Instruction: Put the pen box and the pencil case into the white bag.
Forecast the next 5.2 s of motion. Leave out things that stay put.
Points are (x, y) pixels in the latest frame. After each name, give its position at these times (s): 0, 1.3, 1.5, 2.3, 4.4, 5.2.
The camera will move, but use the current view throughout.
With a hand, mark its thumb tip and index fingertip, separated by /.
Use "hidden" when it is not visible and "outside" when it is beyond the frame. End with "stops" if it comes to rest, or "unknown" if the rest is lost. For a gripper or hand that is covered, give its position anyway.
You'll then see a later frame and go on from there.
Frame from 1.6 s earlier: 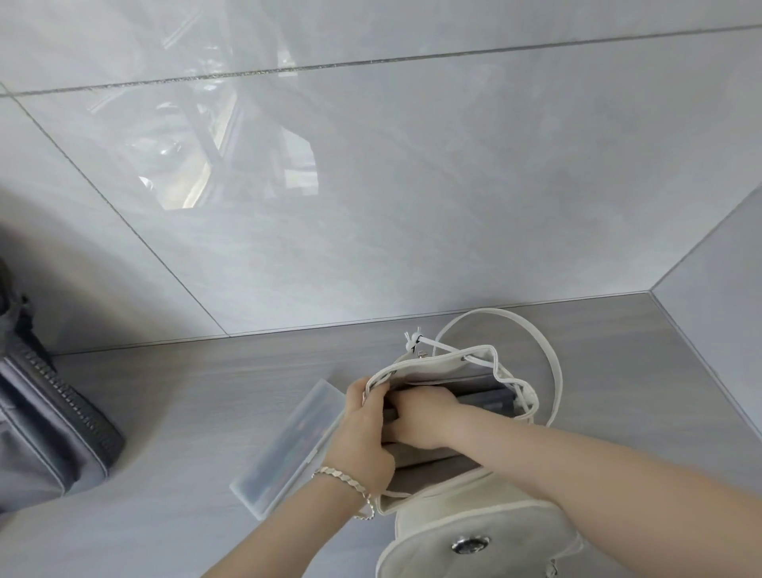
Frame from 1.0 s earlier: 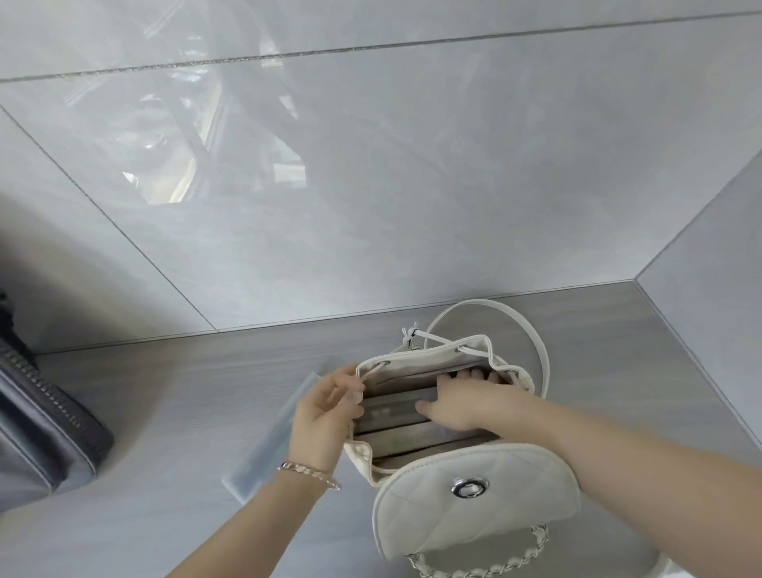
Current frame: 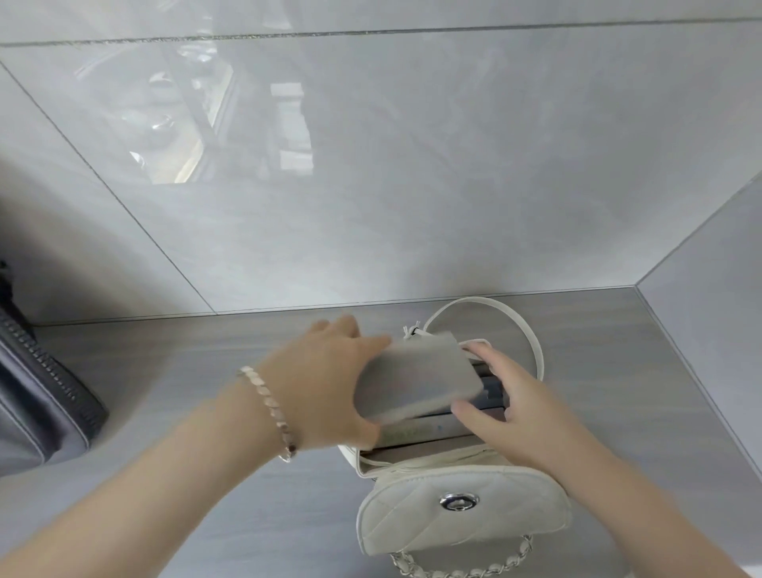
white quilted bag: (441, 448) (444, 435) (446, 453) (446, 455) hidden (445, 393)
translucent plastic pen box: (399, 384) (428, 415) (427, 421) (437, 426) hidden hidden
left hand: (385, 419)/(402, 334) (362, 390)/(350, 366) (351, 388)/(337, 399) (349, 408)/(342, 417) unknown
right hand: (451, 403)/(452, 351) (424, 413)/(400, 378) (404, 447)/(402, 393) (406, 330)/(443, 354) unknown

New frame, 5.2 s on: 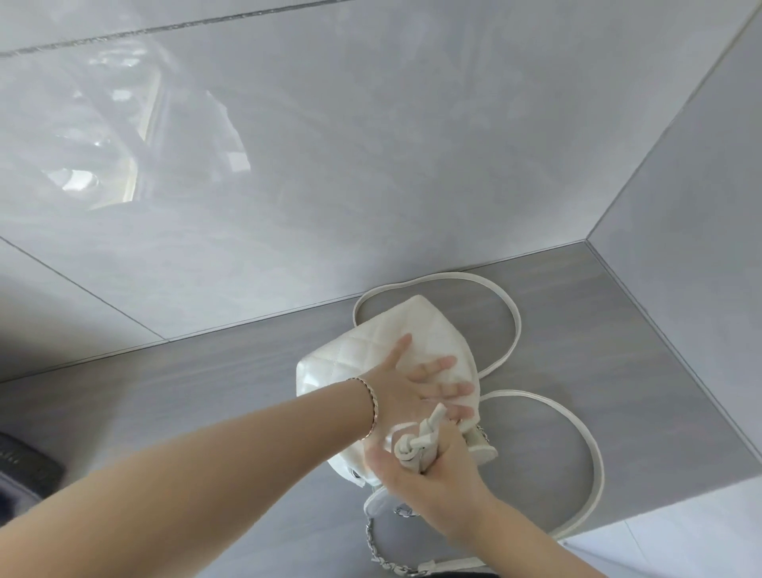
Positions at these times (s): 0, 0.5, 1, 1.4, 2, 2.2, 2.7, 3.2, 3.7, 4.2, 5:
right hand: (369, 459)/(432, 488) (401, 432)/(426, 455) (395, 425)/(392, 401) (408, 430)/(429, 439) (399, 425)/(428, 410) (392, 439)/(409, 426) (392, 438)/(398, 420) (418, 417)/(427, 400) (410, 403)/(409, 393) (406, 404)/(414, 423) (433, 363)/(457, 340)

